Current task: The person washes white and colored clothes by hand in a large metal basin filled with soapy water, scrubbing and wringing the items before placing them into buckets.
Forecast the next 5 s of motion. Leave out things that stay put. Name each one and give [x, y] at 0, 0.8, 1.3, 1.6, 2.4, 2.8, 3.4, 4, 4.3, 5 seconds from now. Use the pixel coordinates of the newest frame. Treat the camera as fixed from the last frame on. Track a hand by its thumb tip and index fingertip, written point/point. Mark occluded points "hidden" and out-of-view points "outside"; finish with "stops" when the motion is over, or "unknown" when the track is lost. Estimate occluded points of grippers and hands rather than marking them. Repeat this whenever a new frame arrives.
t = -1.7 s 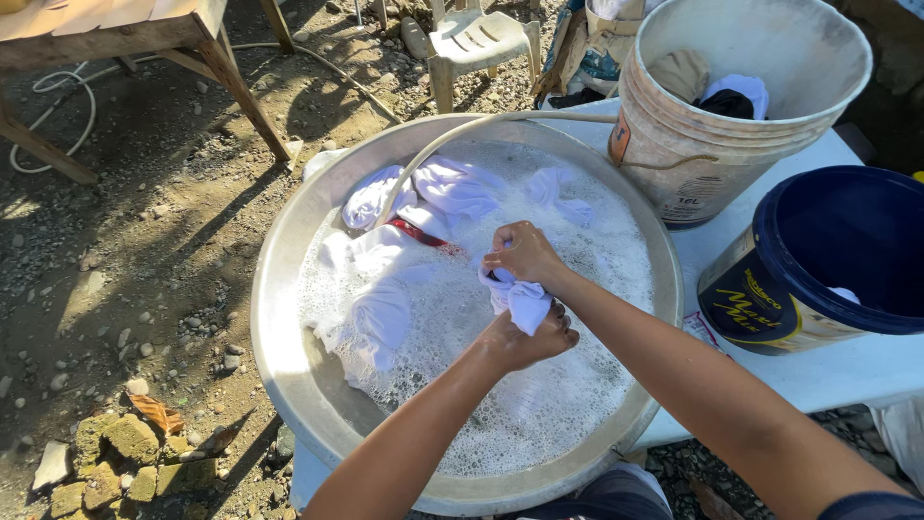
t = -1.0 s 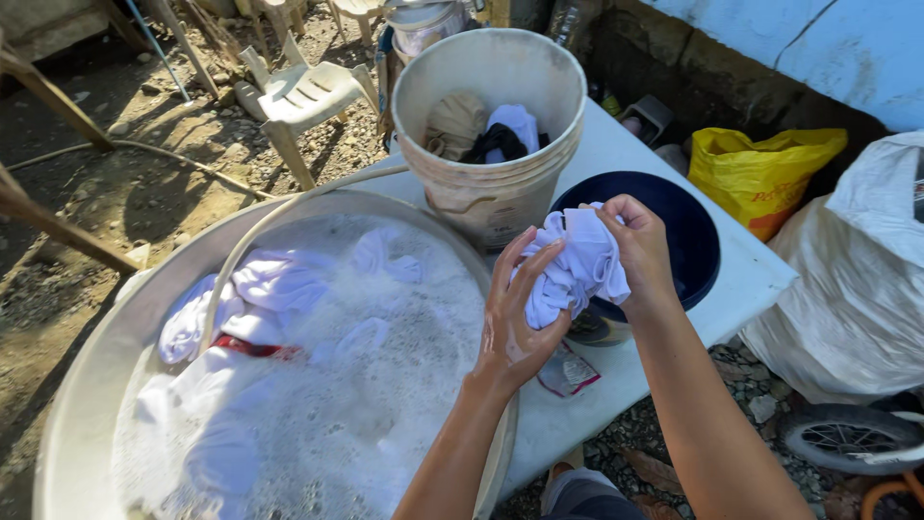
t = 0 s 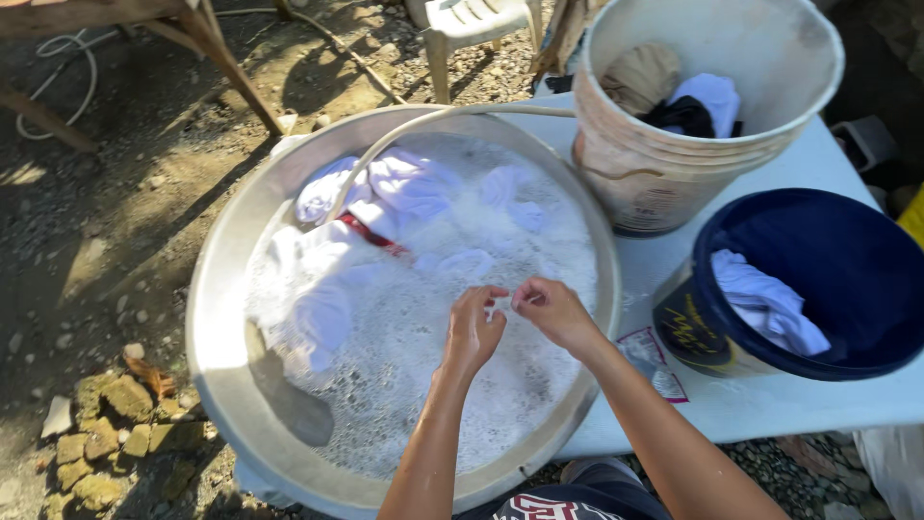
white ribbed knit garment: hidden [431, 344] [456, 325] [450, 293] [469, 339] [461, 337] [454, 357] [469, 327] [469, 307] [461, 339]
left hand: [497, 314]/[503, 293] [396, 299]/[430, 289] [435, 260]/[442, 298] [386, 314]/[370, 278] [424, 315]/[415, 303] [413, 297]/[414, 292] [441, 323]/[453, 306] [405, 338]/[401, 313] [385, 308]/[366, 264] [443, 392]/[445, 365]
right hand: [516, 305]/[518, 307] [385, 308]/[418, 267] [459, 265]/[466, 295] [569, 213]/[556, 225] [511, 305]/[515, 284] [471, 317]/[480, 310] [477, 330]/[454, 287] [544, 256]/[548, 245] [585, 213]/[591, 206] [459, 307]/[469, 271]

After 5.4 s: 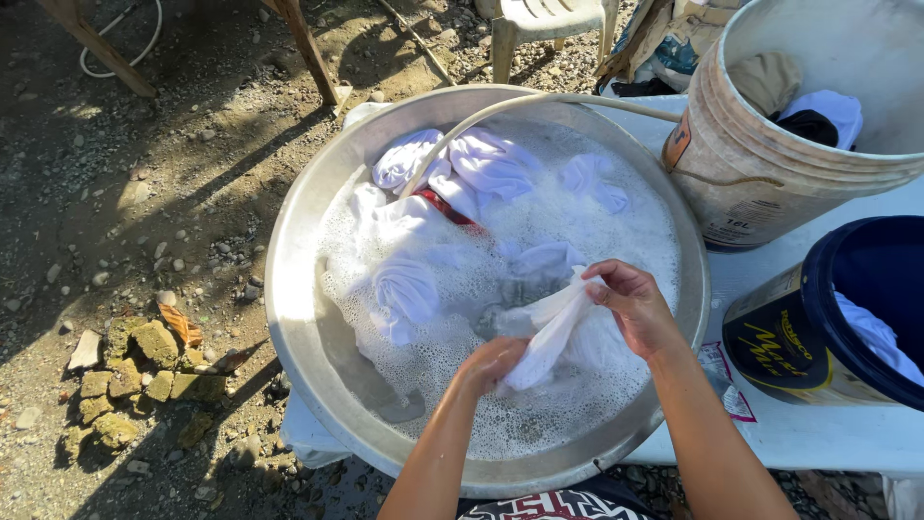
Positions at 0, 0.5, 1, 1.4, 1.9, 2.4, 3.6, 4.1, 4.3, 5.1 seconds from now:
white ribbed knit garment: [556, 332] [578, 298] [571, 297] [557, 310] [529, 318] [543, 331] [510, 351] [494, 370] [495, 376] [517, 372]
left hand: [529, 338]/[536, 349] [545, 330]/[507, 253] [486, 297]/[485, 259] [489, 313]/[480, 276] [551, 340]/[525, 321] [483, 283]/[489, 279] [445, 326]/[466, 305] [432, 304]/[465, 299] [461, 288]/[487, 305] [504, 319]/[503, 330]
right hand: [592, 288]/[590, 278] [662, 270]/[663, 258] [656, 260]/[662, 249] [636, 284]/[642, 269] [588, 336]/[591, 306] [603, 303]/[602, 279] [525, 329]/[516, 294] [552, 438]/[550, 433] [520, 328]/[516, 315] [523, 321]/[527, 323]

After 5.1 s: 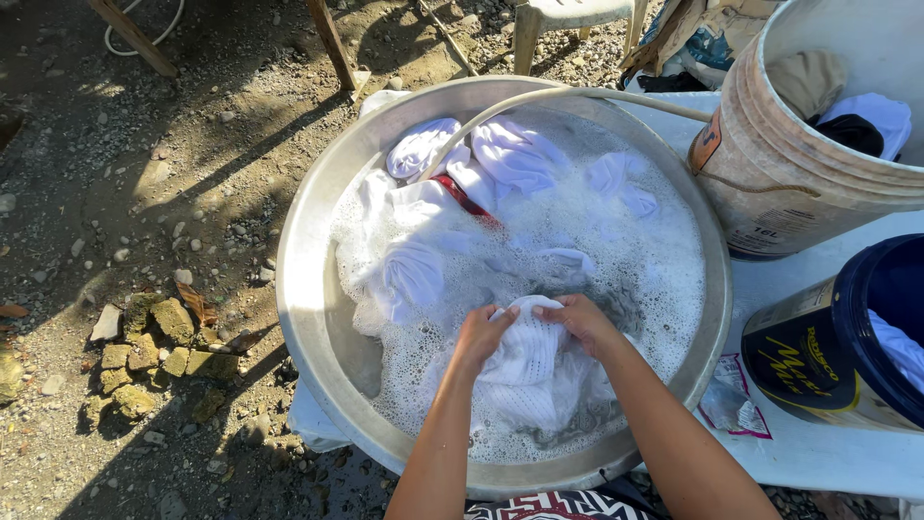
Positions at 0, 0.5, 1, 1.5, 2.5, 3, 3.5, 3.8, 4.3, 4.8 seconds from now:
white ribbed knit garment: [525, 364] [541, 370] [537, 369] [536, 359] [541, 354] [554, 366] [548, 362] [548, 360] [555, 338] [555, 330]
left hand: [516, 310]/[514, 321] [502, 296]/[523, 301] [520, 303]/[532, 311] [512, 306]/[513, 312] [511, 292]/[514, 313] [507, 301]/[528, 300] [539, 301]/[548, 314] [534, 301]/[546, 321] [538, 281]/[541, 285] [544, 290]/[538, 283]
right hand: [535, 313]/[538, 315] [507, 293]/[529, 323] [523, 285]/[540, 325] [532, 289]/[550, 318] [546, 280]/[557, 315] [520, 285]/[531, 317] [536, 272]/[543, 313] [536, 278]/[544, 303] [574, 257]/[562, 285] [567, 287]/[554, 274]

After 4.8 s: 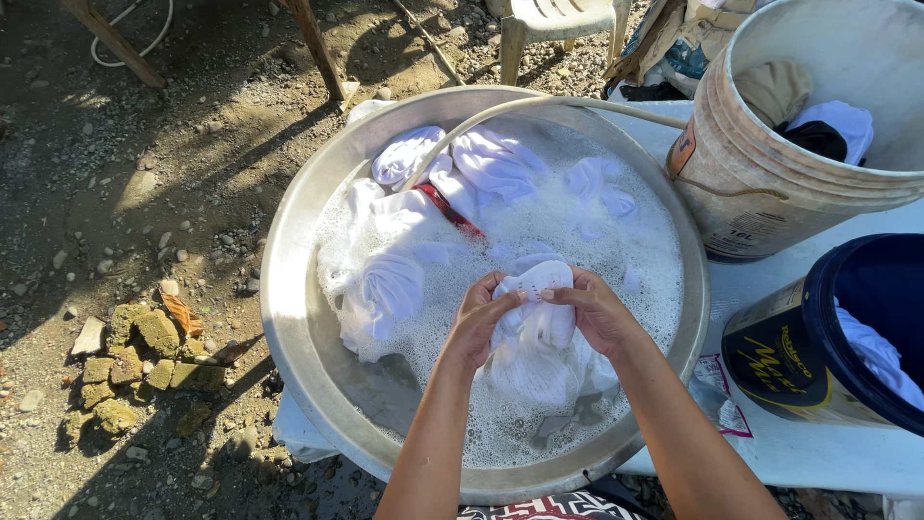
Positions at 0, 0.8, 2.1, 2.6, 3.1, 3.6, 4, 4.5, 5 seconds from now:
white ribbed knit garment: [537, 335] [537, 336] [536, 333] [519, 343] [541, 325] [518, 283] [506, 329] [490, 326] [484, 323]
left hand: [525, 295]/[521, 288] [531, 302]/[524, 285] [521, 302]/[517, 285] [487, 289]/[498, 291] [527, 341]/[527, 333] [452, 259]/[482, 244] [523, 281]/[525, 277] [477, 271]/[466, 238] [476, 270]/[475, 262]
right hand: [549, 292]/[536, 279] [539, 300]/[535, 281] [541, 297]/[536, 282] [497, 315]/[514, 300] [542, 205]/[562, 235] [577, 271]/[573, 251] [508, 261]/[522, 269] [566, 312]/[550, 297] [509, 303]/[519, 296]

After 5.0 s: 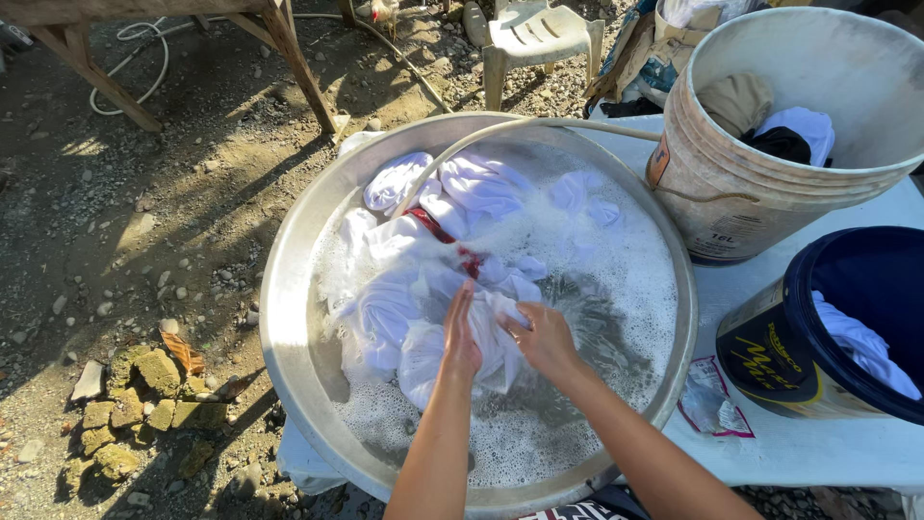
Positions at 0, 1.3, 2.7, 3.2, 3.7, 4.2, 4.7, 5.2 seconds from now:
white ribbed knit garment: [476, 344] [513, 330] [509, 296] [506, 281] [526, 286] [510, 238] [511, 301] [531, 309]
left hand: [466, 292]/[465, 284] [487, 288]/[484, 281] [467, 269]/[485, 265] [485, 238]/[504, 241] [475, 257]/[471, 250] [468, 270]/[484, 259] [482, 265]/[512, 252] [489, 264]/[482, 286]
right hand: [499, 322]/[509, 315] [530, 320]/[559, 287] [515, 237]/[508, 207] [504, 262]/[506, 255] [506, 327]/[511, 297] [542, 144]/[556, 144] [476, 298]/[491, 257] [588, 228]/[560, 267]

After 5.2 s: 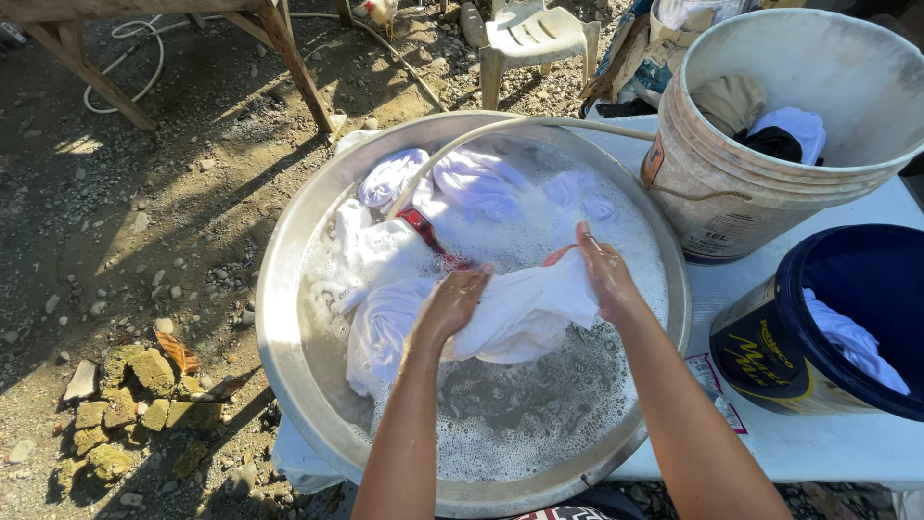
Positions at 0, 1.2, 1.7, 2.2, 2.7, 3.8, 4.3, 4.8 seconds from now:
white ribbed knit garment: [527, 308] [516, 340] [532, 323] [532, 323] [538, 313] [496, 321] [472, 303] [472, 316]
left hand: [485, 263]/[479, 284] [511, 311]/[511, 313] [481, 324]/[489, 331] [468, 298]/[494, 293] [493, 285]/[518, 272] [454, 322]/[442, 308] [441, 265]/[450, 252] [432, 290]/[453, 279]
right hand: [584, 226]/[556, 265] [544, 313]/[554, 294] [583, 272]/[559, 254] [582, 297]/[554, 294] [586, 291]/[568, 282] [599, 326]/[559, 330] [562, 305]/[546, 281] [605, 227]/[579, 223]

